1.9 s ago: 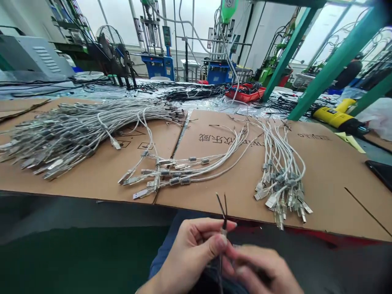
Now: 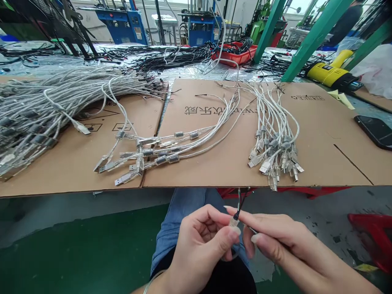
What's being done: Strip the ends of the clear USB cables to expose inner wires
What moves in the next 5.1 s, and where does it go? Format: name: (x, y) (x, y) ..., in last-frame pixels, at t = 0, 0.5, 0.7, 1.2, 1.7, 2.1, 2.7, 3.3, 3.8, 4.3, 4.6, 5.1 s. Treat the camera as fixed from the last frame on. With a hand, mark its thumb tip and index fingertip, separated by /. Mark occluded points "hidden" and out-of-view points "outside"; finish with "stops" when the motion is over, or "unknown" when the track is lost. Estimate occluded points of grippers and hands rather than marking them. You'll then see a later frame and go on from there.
clear USB cable: (233, 225) (237, 228) (238, 227) (236, 229) (235, 229) (238, 229) (241, 229) (246, 233) (246, 229) (248, 232) (252, 239) (247, 233)
small dark metal cutting tool: (254, 231) (251, 233) (252, 234) (249, 235) hidden hidden hidden hidden (295, 244) (290, 238) (288, 238) (297, 259)
left hand: (241, 228)/(227, 230) (246, 230)/(229, 234) (244, 233)/(228, 236) (239, 229)/(226, 235) (239, 232)/(227, 235) (246, 235)/(230, 238) (248, 233)/(231, 239) (252, 232)/(237, 238) (253, 231)/(242, 231) (258, 238)/(240, 237) (258, 239)/(243, 242) (251, 233)/(238, 237)
right hand: (254, 236)/(233, 212) (256, 238)/(240, 251) (255, 237)/(238, 248) (255, 241)/(243, 258) (260, 233)/(242, 251) (263, 236)/(255, 259) (264, 233)/(252, 254) (264, 236)/(256, 256) (256, 228)/(255, 229) (255, 226)/(257, 239) (256, 227)/(262, 249) (259, 229)/(255, 233)

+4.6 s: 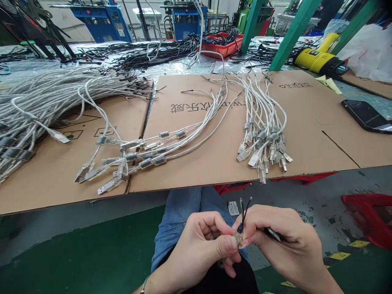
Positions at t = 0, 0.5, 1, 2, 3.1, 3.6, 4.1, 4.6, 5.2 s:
clear USB cable: (238, 238) (233, 234) (241, 244) (245, 247) (241, 243) (229, 228) (234, 230) (233, 228) (226, 229)
small dark metal cutting tool: (273, 234) (280, 257) (284, 248) (279, 243) (274, 239) (271, 238) (273, 248) (266, 251) (278, 245)
left hand: (243, 240)/(231, 242) (235, 234)/(225, 237) (245, 240)/(233, 248) (253, 254)/(237, 254) (245, 244)/(235, 247) (235, 226)/(225, 232) (246, 249)/(228, 234) (243, 230)/(228, 233) (227, 220)/(226, 231)
right hand: (242, 225)/(247, 249) (246, 228)/(237, 235) (247, 229)/(251, 254) (248, 233)/(256, 258) (252, 227)/(254, 250) (243, 226)/(232, 223) (251, 231)/(237, 236) (249, 232)/(244, 243) (241, 231)/(234, 231)

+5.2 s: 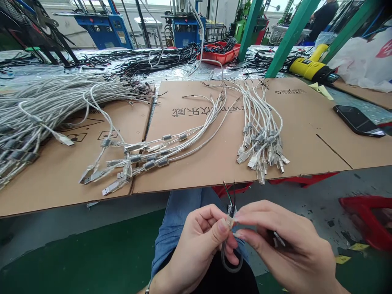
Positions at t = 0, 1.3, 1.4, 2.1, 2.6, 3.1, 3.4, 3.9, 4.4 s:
clear USB cable: (229, 225) (237, 234) (237, 233) (238, 239) (231, 233) (232, 226) (232, 225) (221, 224) (229, 223)
small dark metal cutting tool: (277, 238) (281, 236) (281, 240) (264, 230) (267, 220) (267, 244) (262, 250) (280, 220) (256, 227)
left hand: (230, 217)/(229, 228) (240, 226)/(235, 237) (241, 227)/(235, 236) (243, 236)/(232, 243) (230, 224)/(229, 240) (241, 236)/(229, 231) (239, 236)/(230, 232) (224, 214)/(223, 232) (228, 217)/(229, 229)
right hand: (243, 227)/(236, 226) (243, 223)/(243, 235) (245, 225)/(241, 236) (247, 223)/(250, 244) (242, 217)/(246, 230) (249, 230)/(238, 233) (251, 230)/(245, 241) (252, 208)/(246, 206) (256, 228)/(232, 218)

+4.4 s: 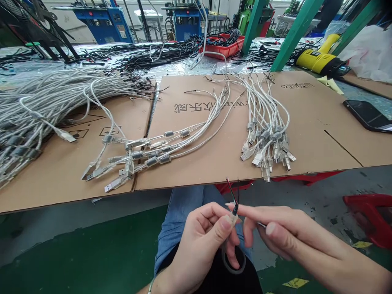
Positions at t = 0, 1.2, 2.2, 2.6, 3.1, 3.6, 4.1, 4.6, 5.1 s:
clear USB cable: (233, 221) (240, 228) (238, 223) (241, 227) (239, 225) (242, 228) (242, 229) (240, 225) (246, 234)
small dark metal cutting tool: (262, 226) (252, 231) (250, 228) (256, 232) (252, 230) (254, 233) (255, 234) (284, 239) (288, 236)
left hand: (232, 216)/(233, 227) (242, 222)/(234, 234) (236, 218)/(232, 234) (243, 223)/(234, 236) (237, 220)/(232, 234) (238, 222)/(234, 239) (237, 222)/(234, 240) (239, 218)/(238, 230) (249, 230)/(235, 239)
right hand: (262, 227)/(237, 216) (260, 232)/(250, 254) (251, 230)/(230, 237) (243, 236)/(228, 228) (250, 236)/(238, 255) (257, 233)/(241, 251) (261, 235)/(251, 258) (251, 225)/(247, 223) (252, 225)/(254, 241)

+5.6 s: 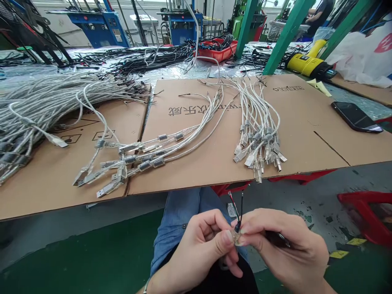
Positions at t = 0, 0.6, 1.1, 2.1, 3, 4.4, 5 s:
clear USB cable: (236, 238) (228, 228) (231, 230) (232, 228) (228, 223) (227, 229) (229, 228)
small dark metal cutting tool: (282, 238) (255, 241) (245, 235) (244, 233) (274, 233) (259, 209) (244, 232)
left hand: (233, 231)/(227, 241) (226, 223)/(223, 233) (233, 226)/(226, 237) (236, 227)/(226, 237) (229, 217)/(226, 228) (224, 212)/(229, 231) (227, 221)/(226, 232)
right hand: (240, 229)/(242, 240) (257, 240)/(232, 225) (244, 235)/(246, 262) (247, 235)/(238, 254) (245, 230)/(238, 230) (250, 207)/(232, 208) (241, 236)/(235, 260)

